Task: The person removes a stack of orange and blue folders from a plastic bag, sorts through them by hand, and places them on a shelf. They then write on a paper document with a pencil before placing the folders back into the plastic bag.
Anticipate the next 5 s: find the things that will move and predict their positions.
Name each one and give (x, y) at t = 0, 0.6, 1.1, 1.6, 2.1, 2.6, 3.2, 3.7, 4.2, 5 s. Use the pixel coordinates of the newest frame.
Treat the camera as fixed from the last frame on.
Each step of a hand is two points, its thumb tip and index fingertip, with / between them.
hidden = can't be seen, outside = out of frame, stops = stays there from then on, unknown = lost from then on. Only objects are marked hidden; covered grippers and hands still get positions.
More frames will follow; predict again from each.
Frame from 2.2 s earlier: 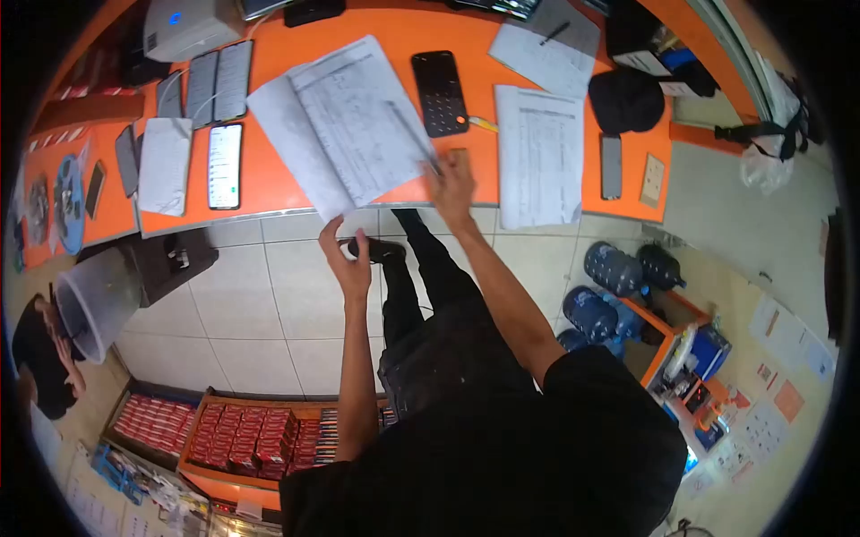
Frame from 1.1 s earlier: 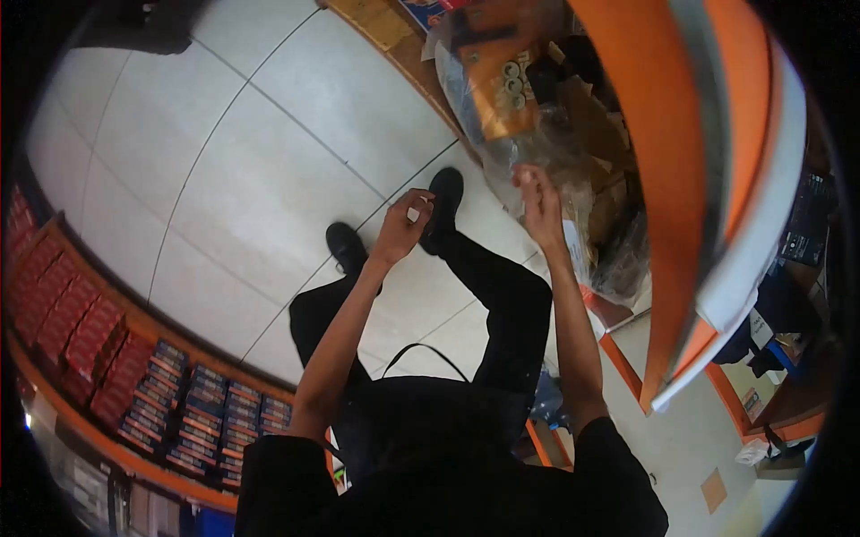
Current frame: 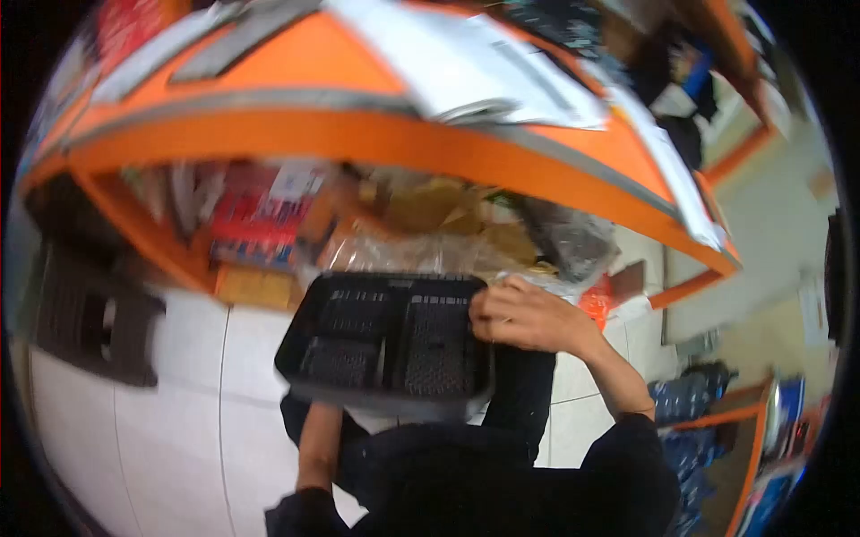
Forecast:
stack of orange and blue folders: (339, 215) (339, 215) (339, 215) (339, 215) (374, 265) (357, 272) (324, 364) (345, 377) (352, 389) (346, 371)
translucent plastic bag: (343, 226) (343, 226) (343, 226) (372, 261) (374, 262) (367, 278) (353, 370) (366, 375) (370, 386) (378, 396)
stack of black compartment trays: (387, 342) (710, 158) (692, 173) stops
clear plastic lids: (403, 255) (429, 314) (433, 389) (515, 232) (479, 197) hidden hidden hidden hidden hidden
left hand: (355, 314)/(347, 306) (338, 298)/(335, 291) (420, 395)/(429, 385) (442, 328)/(430, 302) (343, 267)/(319, 240) (393, 349)/(399, 328) (459, 413)/(468, 406) (420, 413)/(425, 385) (302, 393)/(314, 394) (267, 344)/(279, 354)
right hand: (496, 335)/(479, 331) (729, 256)/(751, 231) (528, 341)/(551, 299) (536, 240)/(539, 211) (480, 205)/(494, 179) (401, 293)/(398, 294) (438, 441)/(435, 439) (433, 423)/(430, 421) (429, 417)/(425, 414) (382, 385)/(382, 374)

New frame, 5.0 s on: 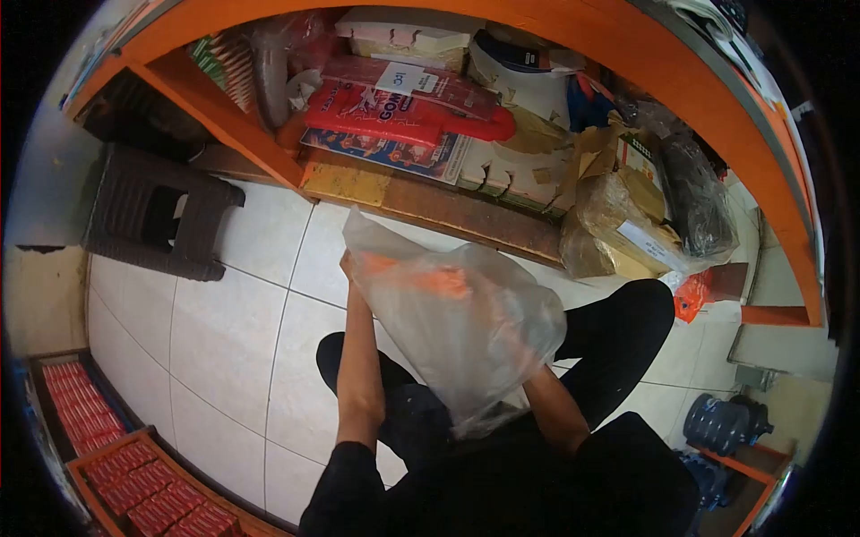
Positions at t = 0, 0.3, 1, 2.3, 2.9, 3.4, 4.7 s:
stack of orange and blue folders: (437, 293) (481, 299) (496, 207) (441, 214) (411, 303) (402, 310) (402, 315)
translucent plastic bag: (457, 322) (425, 306) (328, 264) stops
left hand: (350, 246)/(361, 257) (304, 249)/(314, 254) (362, 219)/(355, 206) (405, 226)/(394, 214) (383, 302)/(357, 307) (406, 290)/(372, 288) (403, 325)/(393, 307)
right hand: (467, 313)/(470, 300) (522, 327)/(526, 297) (490, 215)/(493, 175) (465, 213)/(483, 171) (419, 290)/(425, 270) (414, 299)/(413, 284) (421, 304)/(420, 300)

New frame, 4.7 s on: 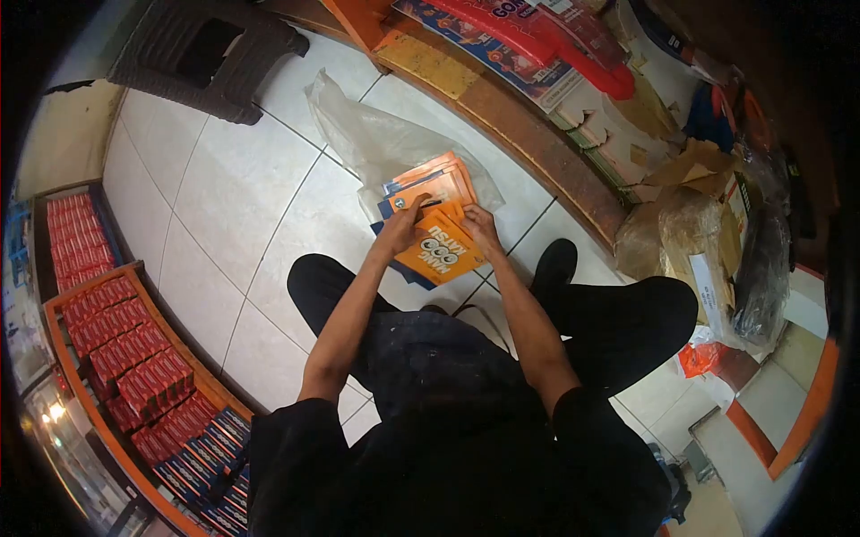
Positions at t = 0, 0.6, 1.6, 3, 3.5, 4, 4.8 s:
left hand: (430, 233)/(427, 210) (418, 237)/(423, 221) (425, 240)/(428, 225) (423, 252)/(421, 230) (421, 249)/(409, 227) (429, 240)/(420, 216) (418, 238)/(420, 224)
right hand: (458, 219)/(457, 214) (446, 207)/(456, 197) (452, 202)/(464, 188) (455, 205)/(463, 197) (447, 206)/(457, 191) (451, 192)/(461, 196) (450, 244)/(448, 232)

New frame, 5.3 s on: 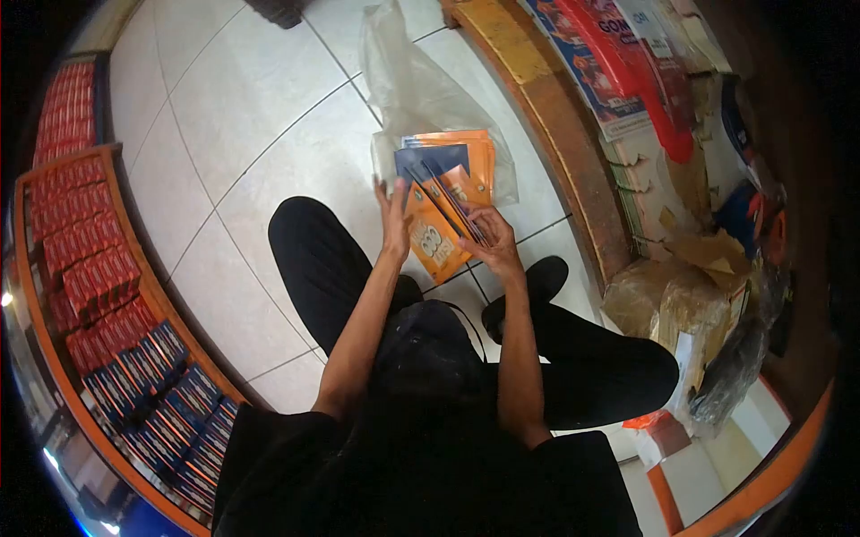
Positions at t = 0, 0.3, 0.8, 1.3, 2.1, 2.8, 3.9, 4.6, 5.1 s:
stack of orange and blue folders: (443, 208) (439, 214) (434, 219) (448, 218) (465, 202) (453, 140) (286, 444) (438, 363) (462, 368)
left hand: (400, 183)/(375, 176) (422, 192)/(402, 185) (424, 170)/(413, 179) (429, 217)/(395, 212) (448, 210)/(436, 209) (295, 277)/(289, 277) (350, 364)/(349, 361) (337, 375)/(332, 351) (432, 324)/(419, 298)
right hand: (458, 241)/(470, 216) (452, 226)/(459, 210) (478, 210)/(480, 201) (471, 240)/(499, 241) (484, 207)/(488, 195) (477, 147)/(487, 132) (348, 407)/(290, 356) (464, 355)/(466, 332) (525, 345)/(530, 325)

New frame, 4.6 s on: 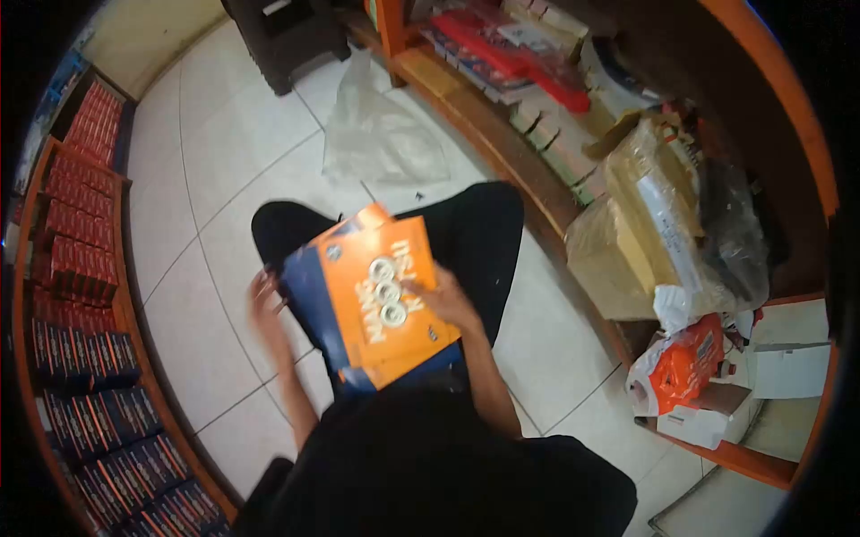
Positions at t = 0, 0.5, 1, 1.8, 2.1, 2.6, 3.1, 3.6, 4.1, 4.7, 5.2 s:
stack of orange and blue folders: (379, 295) (409, 304) (402, 250) (393, 231) (413, 261) (384, 265) (400, 217) (423, 256) (446, 269) stops
orange and blue folder: (387, 293) (438, 249) (580, 118) stops
orange and blue folder: hidden hidden (400, 267) (431, 50) (431, 50) (431, 50) hidden hidden hidden hidden hidden
orange and blue folder: hidden hidden hidden (417, 278) (517, 60) hidden hidden hidden hidden hidden hidden
orange and blue folder: hidden hidden hidden hidden (418, 276) (452, 246) (527, 74) stops
orange and blue folder: hidden hidden hidden hidden hidden hidden (418, 266) (485, 84) (485, 84) (433, 178) (459, 81)
orange and blue folder: hidden hidden hidden hidden hidden hidden hidden (426, 244) (415, 247) (365, 238) (356, 240)
left hand: (261, 291)/(264, 272) (364, 223)/(353, 204) (413, 263)/(401, 235) (396, 235)/(384, 206) (399, 257)/(385, 228) (375, 218)/(368, 198) (384, 236)/(379, 215) (406, 240)/(377, 210) (390, 220)/(383, 208) (317, 224)/(309, 218) (306, 222)/(304, 219)
right hand: (406, 280)/(408, 263) (470, 241)/(473, 230) (491, 167)/(497, 158) (438, 249)/(449, 232) (526, 144)/(528, 143) (490, 181)/(495, 182) (453, 251)/(459, 246) (446, 231)/(471, 211) (462, 213)/(466, 192) (439, 188)/(469, 154) (500, 73)/(502, 76)

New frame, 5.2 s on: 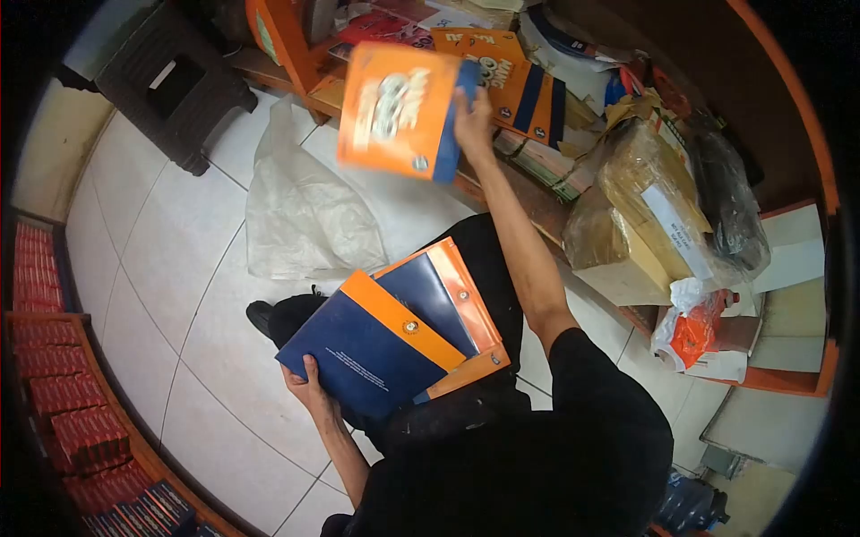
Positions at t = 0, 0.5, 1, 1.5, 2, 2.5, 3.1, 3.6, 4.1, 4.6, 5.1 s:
stack of orange and blue folders: (450, 309) (450, 309) (450, 309) (450, 309) (450, 309) (450, 309) (450, 309) (450, 309) (431, 323) (427, 341) (391, 289)
orange and blue folder: (406, 111) (468, 63) (493, 82) (484, 80) (482, 81) (487, 75) (480, 78) (444, 100) hidden hidden hidden
orange and blue folder: (365, 346) (373, 325) (352, 328) (332, 314) (332, 318) (329, 318) (323, 332) (336, 328) (507, 76) (490, 94) (490, 94)
orange and blue folder: hidden hidden hidden hidden hidden hidden hidden hidden (426, 317) (415, 326) (404, 372)
left hand: (307, 353)/(298, 343) (311, 337)/(305, 325) (305, 342)/(300, 337) (293, 332)/(292, 332) (292, 333)/(292, 332) (290, 335)/(291, 335) (285, 344)/(283, 340) (288, 332)/(285, 323) (422, 337)/(368, 316) (363, 327)/(353, 319) (383, 425)/(382, 417)
right hand: (456, 91)/(456, 91) (462, 112)/(464, 76) (520, 65)/(507, 49) (485, 92)/(477, 63) (479, 91)/(480, 63) (495, 38)/(503, 37) (488, 87)/(486, 77) (408, 276)/(385, 233) (560, 87)/(560, 80) (450, 272)/(456, 240) (475, 274)/(448, 324)

